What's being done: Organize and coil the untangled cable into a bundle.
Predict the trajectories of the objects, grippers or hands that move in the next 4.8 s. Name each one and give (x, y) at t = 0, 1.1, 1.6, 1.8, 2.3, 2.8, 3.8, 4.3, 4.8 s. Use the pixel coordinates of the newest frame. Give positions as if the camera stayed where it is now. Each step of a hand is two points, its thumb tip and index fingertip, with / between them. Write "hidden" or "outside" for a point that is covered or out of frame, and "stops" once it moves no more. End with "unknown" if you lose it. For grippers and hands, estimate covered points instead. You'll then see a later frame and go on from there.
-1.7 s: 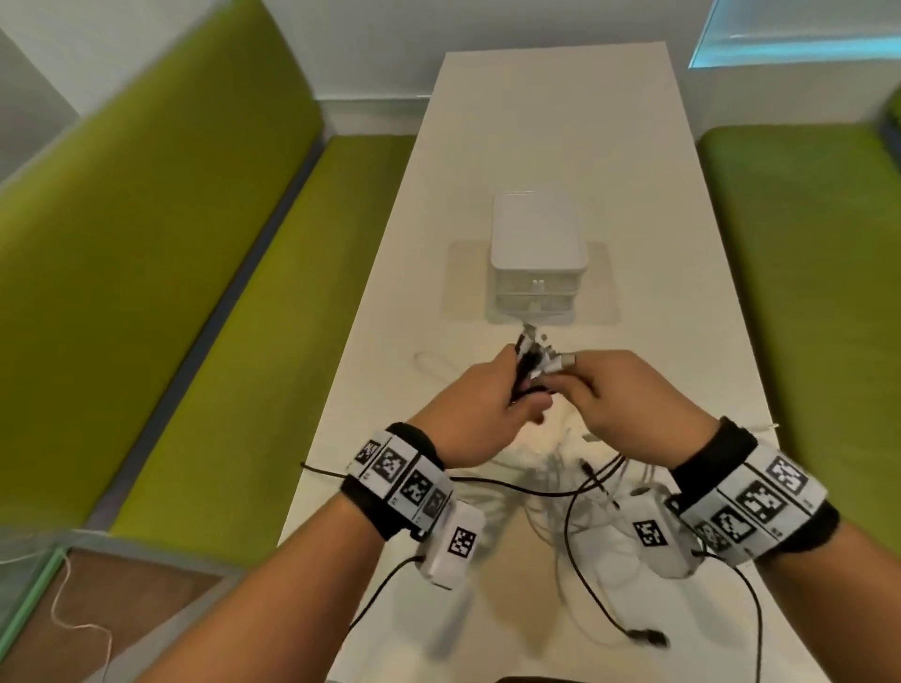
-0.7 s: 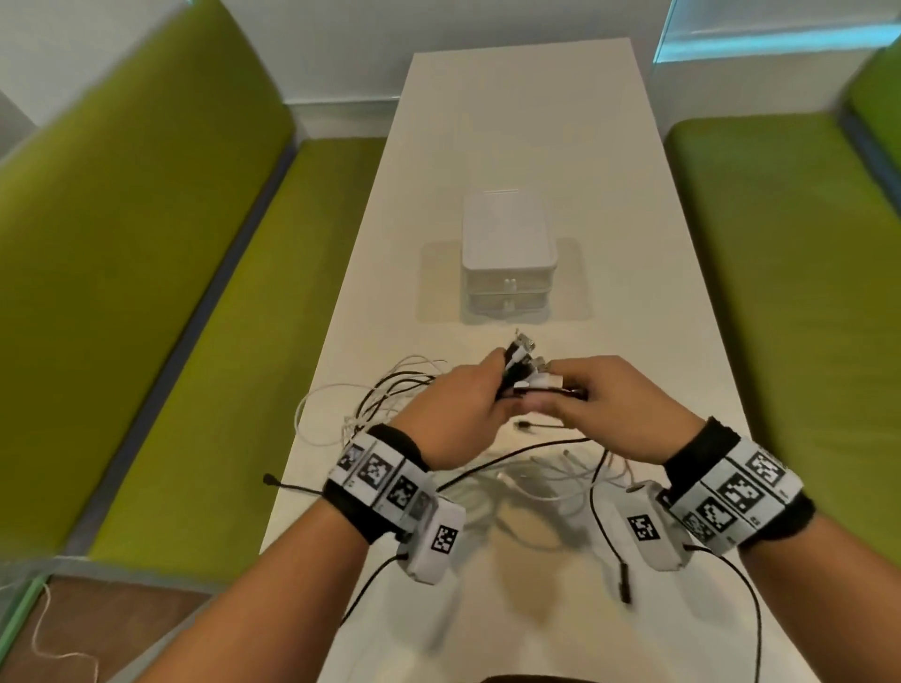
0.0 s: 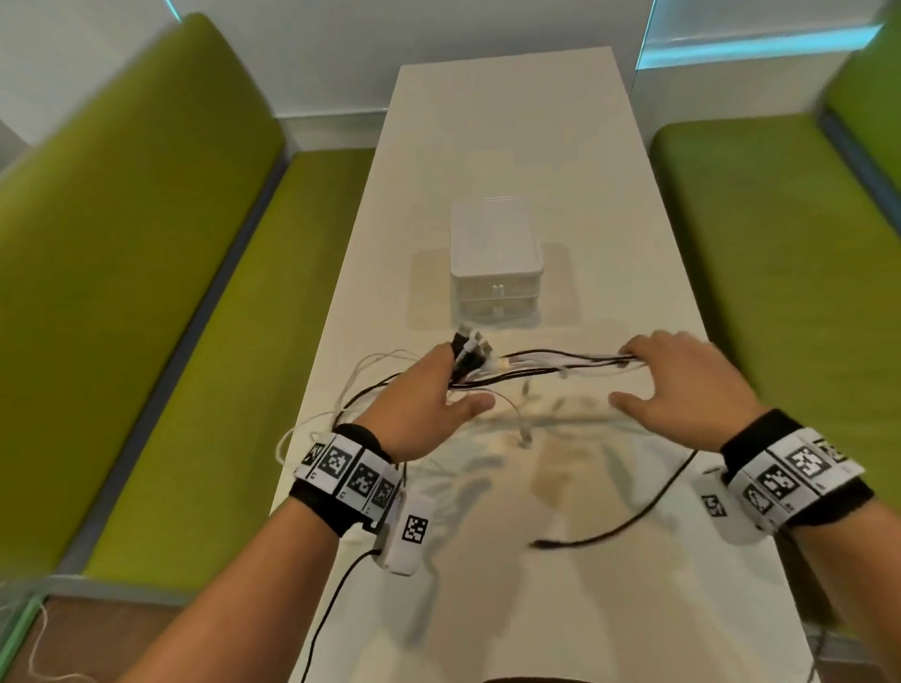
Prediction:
bundle of black and white cables: (521, 366) (495, 411) (565, 409) (563, 394) (520, 420) (511, 417) (445, 438) (476, 384) (448, 392)
left hand: (489, 391)/(478, 353) (389, 329)/(387, 360) (419, 335)/(418, 361) (367, 324)/(367, 345) (403, 344)/(404, 359) (362, 337)/(362, 359) (337, 325)/(338, 356) (497, 471)/(495, 398) (474, 392)/(469, 413)
right hand: (608, 395)/(619, 360) (555, 449)/(585, 442) (708, 420)/(754, 446) (766, 393)/(816, 428) (622, 410)/(604, 338) (608, 430)/(664, 444) (474, 468)/(487, 456) (495, 338)/(502, 358) (510, 368)/(501, 360)

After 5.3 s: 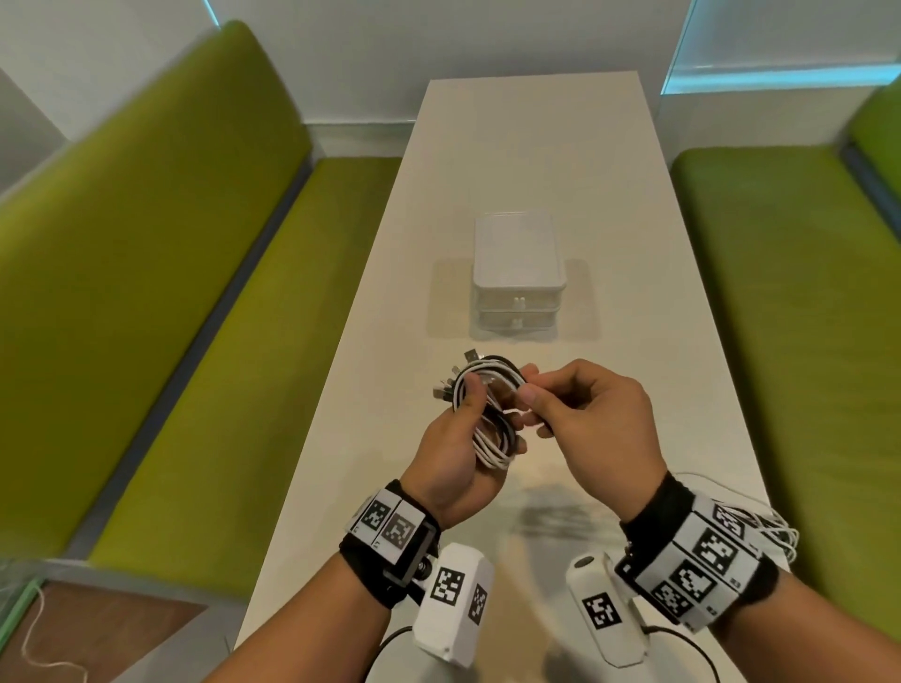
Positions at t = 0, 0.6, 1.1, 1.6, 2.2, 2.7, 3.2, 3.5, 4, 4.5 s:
bundle of black and white cables: (487, 406) (455, 387) (480, 444) (501, 451) (478, 421) (489, 421) (486, 409) (458, 404) (414, 363) (491, 446)
left hand: (475, 373)/(533, 377) (452, 340)/(472, 369) (503, 393)/(503, 439) (533, 456)/(538, 458) (476, 388)/(512, 393) (487, 380)/(524, 404) (478, 361)/(514, 403) (428, 341)/(464, 388) (386, 292)/(417, 327) (489, 397)/(528, 444)
right hand: (525, 391)/(530, 392) (487, 459)/(522, 473) (493, 446)/(488, 455) (499, 407)/(472, 409) (512, 401)/(509, 391) (500, 411)/(491, 445) (479, 434)/(476, 409) (484, 458)/(519, 477) (485, 488)/(510, 496) (508, 421)/(483, 406)

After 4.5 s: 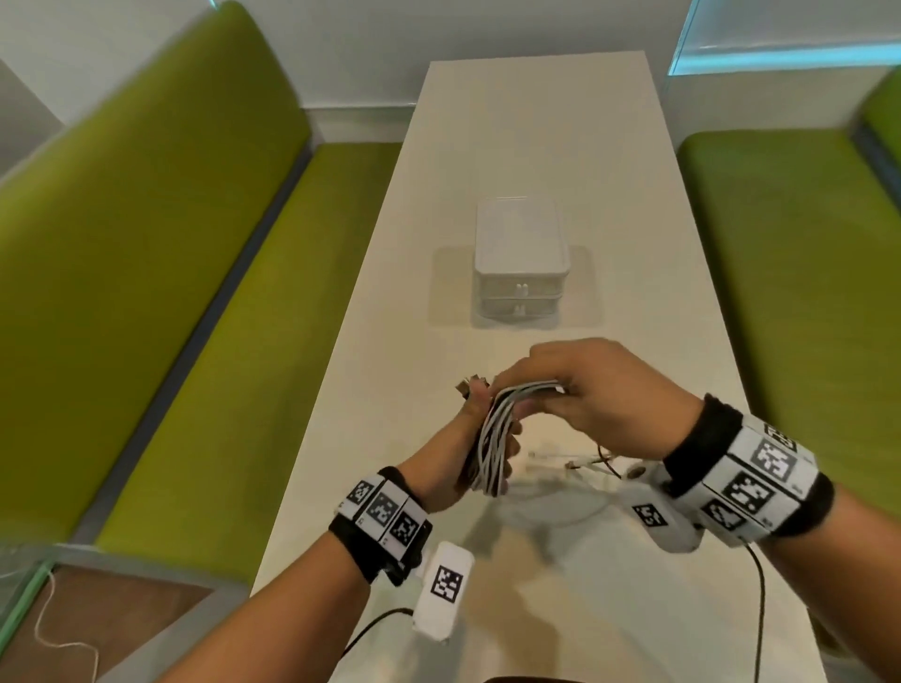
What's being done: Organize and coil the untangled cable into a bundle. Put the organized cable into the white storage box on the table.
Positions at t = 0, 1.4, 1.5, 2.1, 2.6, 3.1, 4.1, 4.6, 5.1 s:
bundle of black and white cables: (491, 434) (480, 415) (478, 416) (467, 395) (486, 395) (440, 361) (503, 455) (486, 417) (487, 422)
left hand: (490, 384)/(529, 432) (465, 370)/(522, 396) (461, 370)/(517, 388) (476, 350)/(490, 371) (528, 438)/(528, 393) (483, 352)/(472, 342) (534, 479)/(535, 466) (507, 397)/(535, 395) (499, 390)/(521, 395)
right hand: (509, 408)/(484, 393) (511, 414)/(513, 418) (509, 415)/(506, 420) (517, 394)/(546, 394) (516, 368)/(530, 378) (475, 457)/(523, 478) (493, 429)/(483, 417) (519, 366)/(508, 366) (510, 392)/(522, 397)

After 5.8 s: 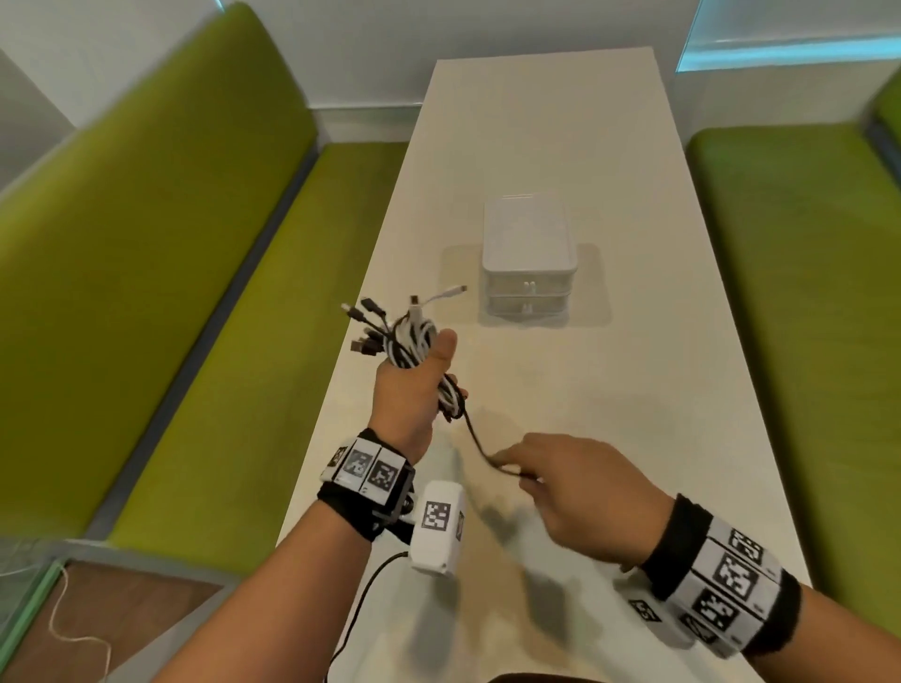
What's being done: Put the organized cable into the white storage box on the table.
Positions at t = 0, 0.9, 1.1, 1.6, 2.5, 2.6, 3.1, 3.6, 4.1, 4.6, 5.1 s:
bundle of black and white cables: (420, 355) (529, 458) (520, 436) (521, 427) (512, 301) (510, 296) (522, 284) (530, 277) (515, 320) (543, 323) (547, 320)
white storage box: (528, 253) (528, 253) (528, 253) (528, 253) (540, 240) (541, 236) (528, 243) stops
clear plastic drawer: (528, 306) (528, 306) (528, 306) (528, 306) (548, 300) (549, 296) (526, 314) (526, 344) (527, 354) (546, 350) (557, 347)
left hand: (450, 330)/(444, 348) (492, 444)/(518, 419) (504, 427)/(507, 390) (508, 429)/(514, 381) (491, 309)/(501, 258) (488, 301)/(506, 249) (499, 291)/(505, 262) (509, 284)/(503, 268) (487, 336)/(481, 293) (505, 337)/(500, 305) (542, 337)/(515, 325)
right hand: (521, 476)/(483, 459) (508, 369)/(504, 354) (496, 502)/(487, 361) (526, 434)/(520, 409) (534, 315)/(527, 331) (537, 305)/(531, 323) (518, 329)/(513, 329) (527, 376)/(523, 393) (551, 347)/(567, 340) (557, 354)/(562, 325) (562, 355)/(559, 312)

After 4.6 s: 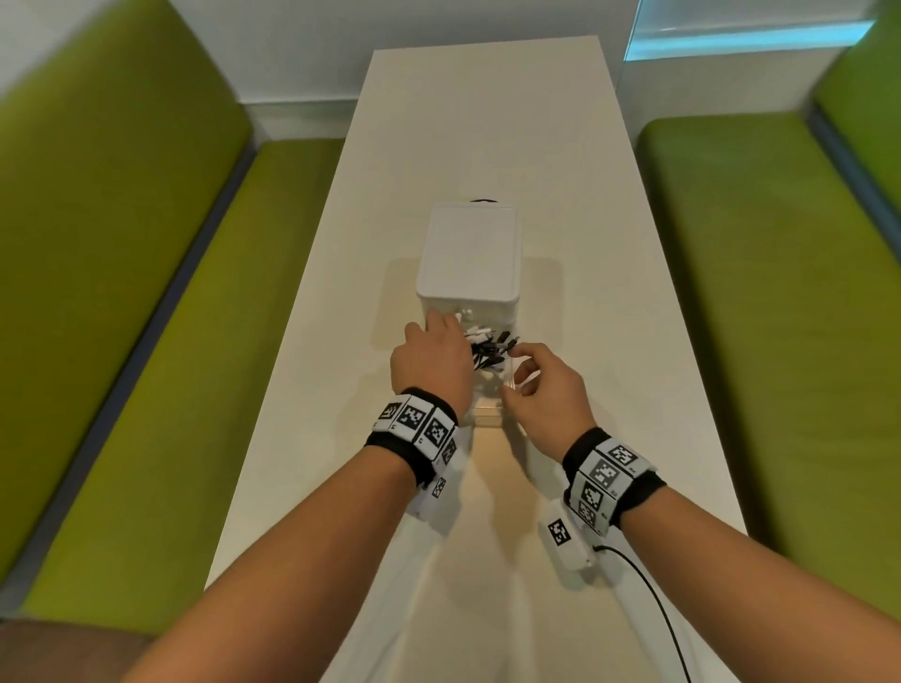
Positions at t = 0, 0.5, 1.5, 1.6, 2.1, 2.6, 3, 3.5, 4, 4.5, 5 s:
bundle of black and white cables: (487, 351) (492, 345) (487, 347) (489, 349) (488, 365) (479, 377) (472, 380) (467, 381) (466, 383) (476, 375) (478, 370)
clear plastic drawer: (486, 389) (493, 393) (459, 397) (459, 397) (459, 397) (459, 397) (459, 397) (459, 397) (459, 397) (457, 399) (471, 398)
left hand: (447, 368)/(439, 332) (487, 365)/(459, 352) (494, 368)/(453, 344) (494, 374)/(454, 345) (482, 348)/(466, 350) (460, 342)/(460, 338) (457, 347)/(458, 331) (456, 342)/(464, 341) (449, 344)/(468, 340) (475, 404)/(474, 351) (489, 404)/(474, 347)
right hand: (503, 385)/(507, 353) (509, 385)/(505, 337) (504, 323)/(496, 336) (504, 329)/(498, 345) (503, 338)/(495, 339) (482, 335)/(479, 333) (484, 341)/(475, 333) (479, 342)/(468, 351) (482, 340)/(467, 338) (505, 398)/(506, 375) (496, 385)/(498, 357)

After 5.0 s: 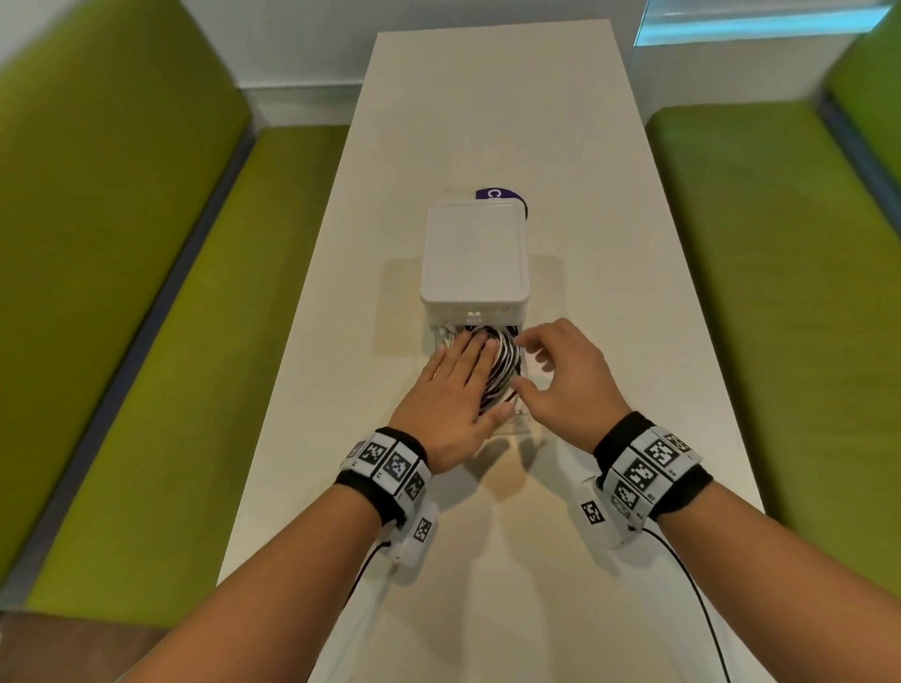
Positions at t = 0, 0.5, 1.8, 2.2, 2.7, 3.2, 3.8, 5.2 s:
bundle of black and white cables: (496, 363) (486, 366) (481, 365) (486, 365) (489, 370) (495, 361) (501, 359) (475, 344)
clear plastic drawer: (504, 394) (481, 399) (481, 399) (481, 399) (481, 399) (493, 383) (503, 378) (471, 354)
left hand: (508, 399)/(491, 340) (473, 365)/(487, 345) (462, 367)/(455, 340) (469, 382)/(473, 346) (498, 415)/(478, 357) (495, 398)/(482, 341) (506, 393)/(491, 335) (479, 379)/(489, 361)
right hand: (514, 379)/(516, 350) (487, 398)/(485, 379) (487, 404)/(491, 395) (495, 399)/(492, 398) (521, 329)/(503, 312) (510, 305)/(493, 278) (506, 303)/(492, 276) (505, 313)/(483, 287)

